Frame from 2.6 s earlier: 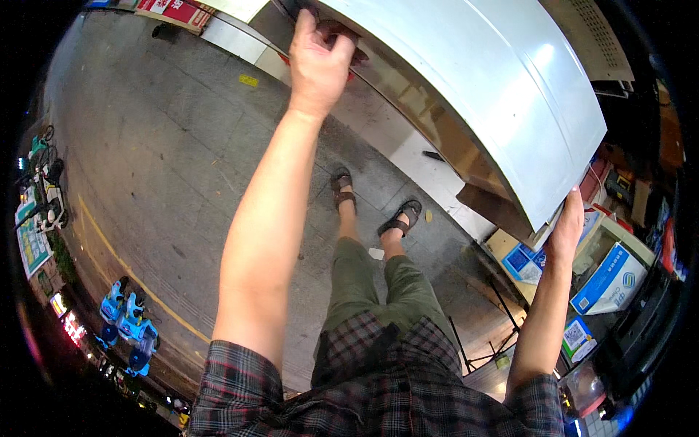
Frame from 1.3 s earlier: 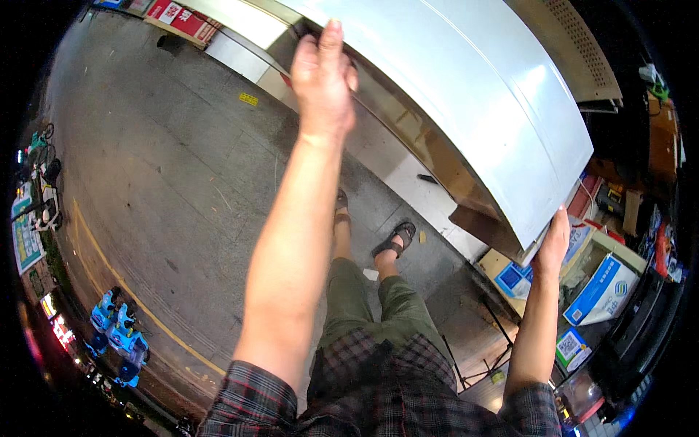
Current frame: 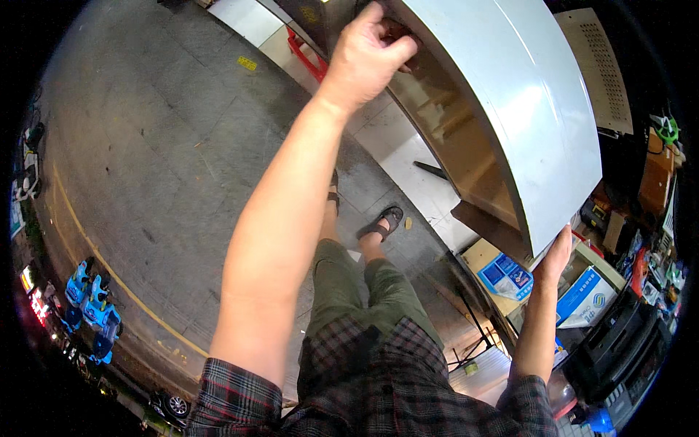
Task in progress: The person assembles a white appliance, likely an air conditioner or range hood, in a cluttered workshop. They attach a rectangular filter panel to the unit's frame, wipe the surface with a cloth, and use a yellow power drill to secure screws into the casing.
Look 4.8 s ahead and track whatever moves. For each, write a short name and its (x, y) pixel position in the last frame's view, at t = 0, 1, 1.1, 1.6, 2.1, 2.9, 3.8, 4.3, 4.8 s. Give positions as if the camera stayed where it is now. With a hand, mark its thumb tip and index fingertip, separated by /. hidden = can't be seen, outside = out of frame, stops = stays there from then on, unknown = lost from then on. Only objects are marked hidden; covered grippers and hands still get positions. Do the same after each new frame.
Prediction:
grey rectangular appliance end panel: (522, 257) (521, 258) (519, 258) (518, 251) (507, 252) (511, 252) (509, 247) stops
left hand: (420, 37)/(417, 21) outside/(409, 8) outside/(407, 5) outside/(366, 8) (369, 5)/(369, 8) (426, 64)/(393, 56) (374, 53)/(367, 12) (376, 43)/(365, 5) (381, 35)/outside
right hand: (567, 223)/(558, 211) (563, 224)/(552, 215) (563, 222)/(551, 212) (519, 253)/(545, 235) (514, 246)/(518, 240) (518, 248)/(521, 241) (516, 250)/(517, 235) (514, 247)/(524, 236) (513, 247)/(532, 243)

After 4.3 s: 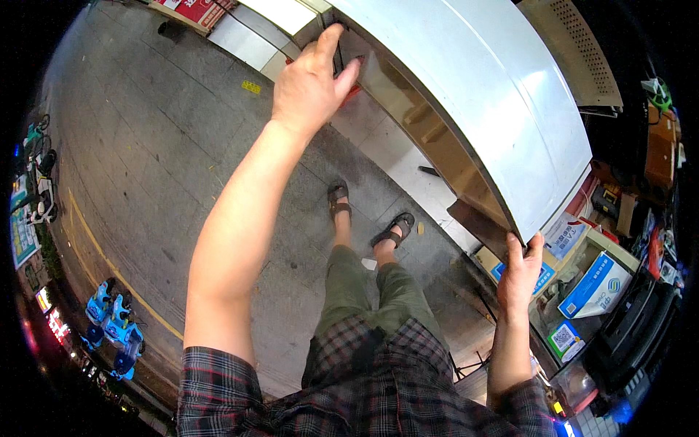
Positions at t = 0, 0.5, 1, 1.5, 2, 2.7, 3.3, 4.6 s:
grey rectangular appliance end panel: (503, 238) (504, 240) (502, 237) (502, 239) (502, 238) (501, 239) (505, 249) (534, 191)
left hand: (352, 62)/(336, 29) (355, 54)/(334, 25) (358, 58)/(332, 41) (374, 85)/(351, 66) (364, 68)/(347, 71) (366, 69)/(353, 69) (359, 72)/(344, 85) (515, 244)/(543, 207)
right hand: (511, 237)/(522, 225) (511, 236)/(530, 231) (510, 231)/(543, 220) (511, 235)/(545, 223) (511, 236)/(542, 223) (511, 237)/(542, 224) (541, 247)/(536, 231) (546, 208)/(535, 192)

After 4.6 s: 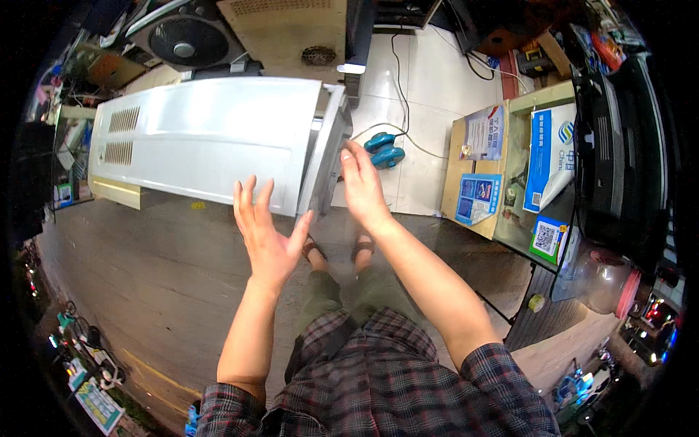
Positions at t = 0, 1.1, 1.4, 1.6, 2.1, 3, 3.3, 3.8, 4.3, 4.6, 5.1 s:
grey rectangular appliance end panel: (329, 153) (324, 169) (325, 151) (326, 148) (323, 152) (330, 151) (324, 181) (325, 181) (329, 157) (325, 172) (329, 178)
left hand: (303, 217)/(269, 184) (307, 181)/(298, 139) (299, 187)/(291, 140) (302, 194)/(290, 148) (303, 195)/(288, 146) (327, 104)/(331, 92) (327, 106)/(333, 94) (325, 120)/(327, 98) (322, 116)/(327, 95) (327, 109)/(328, 95) (341, 97)/(326, 89)
right hand: (346, 156)/(349, 146) (330, 117)/(345, 95) (326, 118)/(343, 89) (324, 119)/(341, 88) (324, 121)/(339, 89) (351, 118)/(358, 103) (349, 122)/(341, 130) (338, 129)/(329, 139) (358, 120)/(350, 131) (341, 211)/(335, 217) (336, 217)/(330, 221)

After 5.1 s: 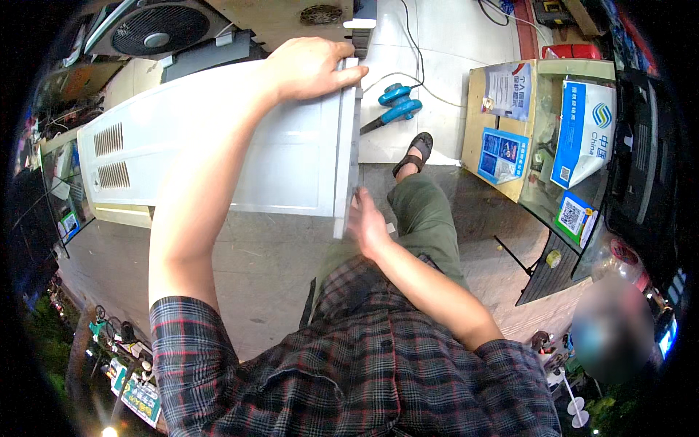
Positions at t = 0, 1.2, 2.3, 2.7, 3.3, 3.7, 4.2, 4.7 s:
grey rectangular appliance end panel: (348, 147) (339, 155) (339, 134) (354, 142) (354, 142) (354, 142) (385, 166) (381, 173)
left hand: (362, 72)/(339, 60) (274, 52)/(260, 70) (251, 44)/(247, 44) (147, 214)/(152, 195) (321, 207)/(329, 198) (330, 177)/(336, 167) (330, 159)/(328, 149) (332, 157)/(331, 149)
right hand: (362, 191)/(354, 191) (373, 121)/(358, 134) (358, 102)/(345, 118) (382, 129)/(370, 141) (369, 205)/(372, 180) (347, 193)/(358, 168) (350, 175)/(356, 171) (349, 176)/(354, 172)

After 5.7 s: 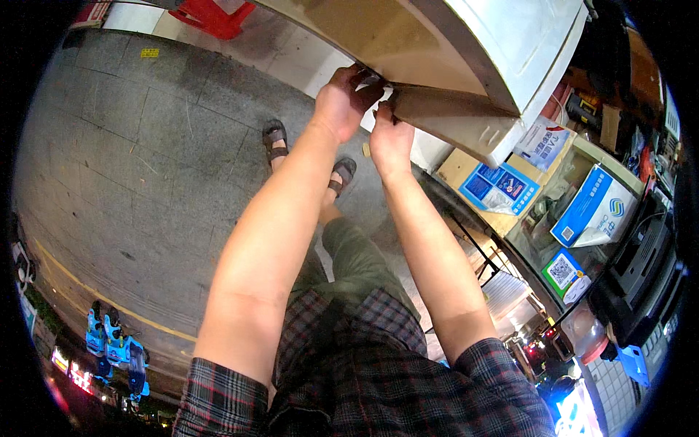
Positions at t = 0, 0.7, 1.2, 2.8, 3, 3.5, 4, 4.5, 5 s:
grey rectangular appliance end panel: (486, 126) (489, 125) (484, 125) (491, 123) (496, 122) (532, 115) (541, 47) (541, 47) (482, 57)
left hand: (353, 68)/(369, 63) (351, 64)/(368, 62) (370, 47)/(377, 58) (376, 47)/(389, 67) (371, 70)/(348, 52) (458, 138)/(418, 46) (469, 36)/(474, 2) unknown
right hand: (385, 104)/(385, 104) (384, 104)/(386, 101) (385, 103)/(388, 98) (402, 104)/(403, 101) (431, 130)/(477, 104) (469, 114)/(512, 85) (535, 115)/(504, 79) (544, 82)/(510, 61) (452, 29)/(427, 17)

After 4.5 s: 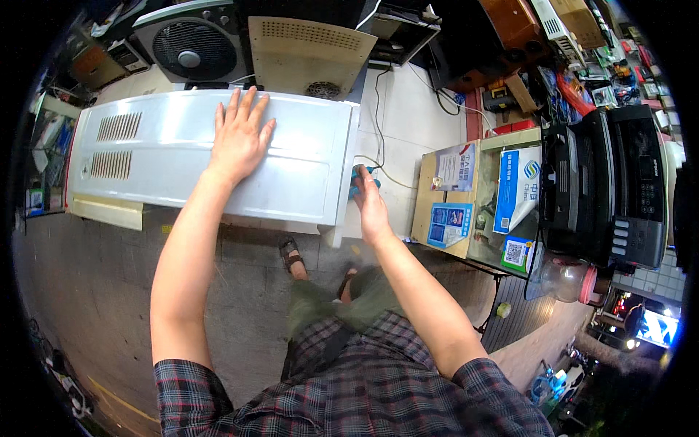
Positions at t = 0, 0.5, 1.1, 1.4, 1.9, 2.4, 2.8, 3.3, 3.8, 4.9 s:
grey rectangular appliance end panel: (346, 175) (342, 185) (339, 173) (332, 163) (331, 176) stops
left hand: (269, 123)/(264, 95) (277, 95)/(266, 100) (265, 94)/(255, 99) (258, 98)/(249, 103) (259, 97)/(245, 106) (249, 97)/(237, 106) (241, 96)/(236, 103) (204, 112)/(201, 91) (254, 350)/(247, 341) (248, 403)/(242, 398)
right hand: (372, 177)/(363, 169) (331, 166)/(318, 165) (338, 162)/(323, 162) (349, 161)/(339, 163) (328, 161)/(324, 165) (337, 161)/(332, 165) (335, 166)/(337, 165) (369, 249)/(373, 243) (376, 308)/(386, 293) (376, 373)/(385, 370)

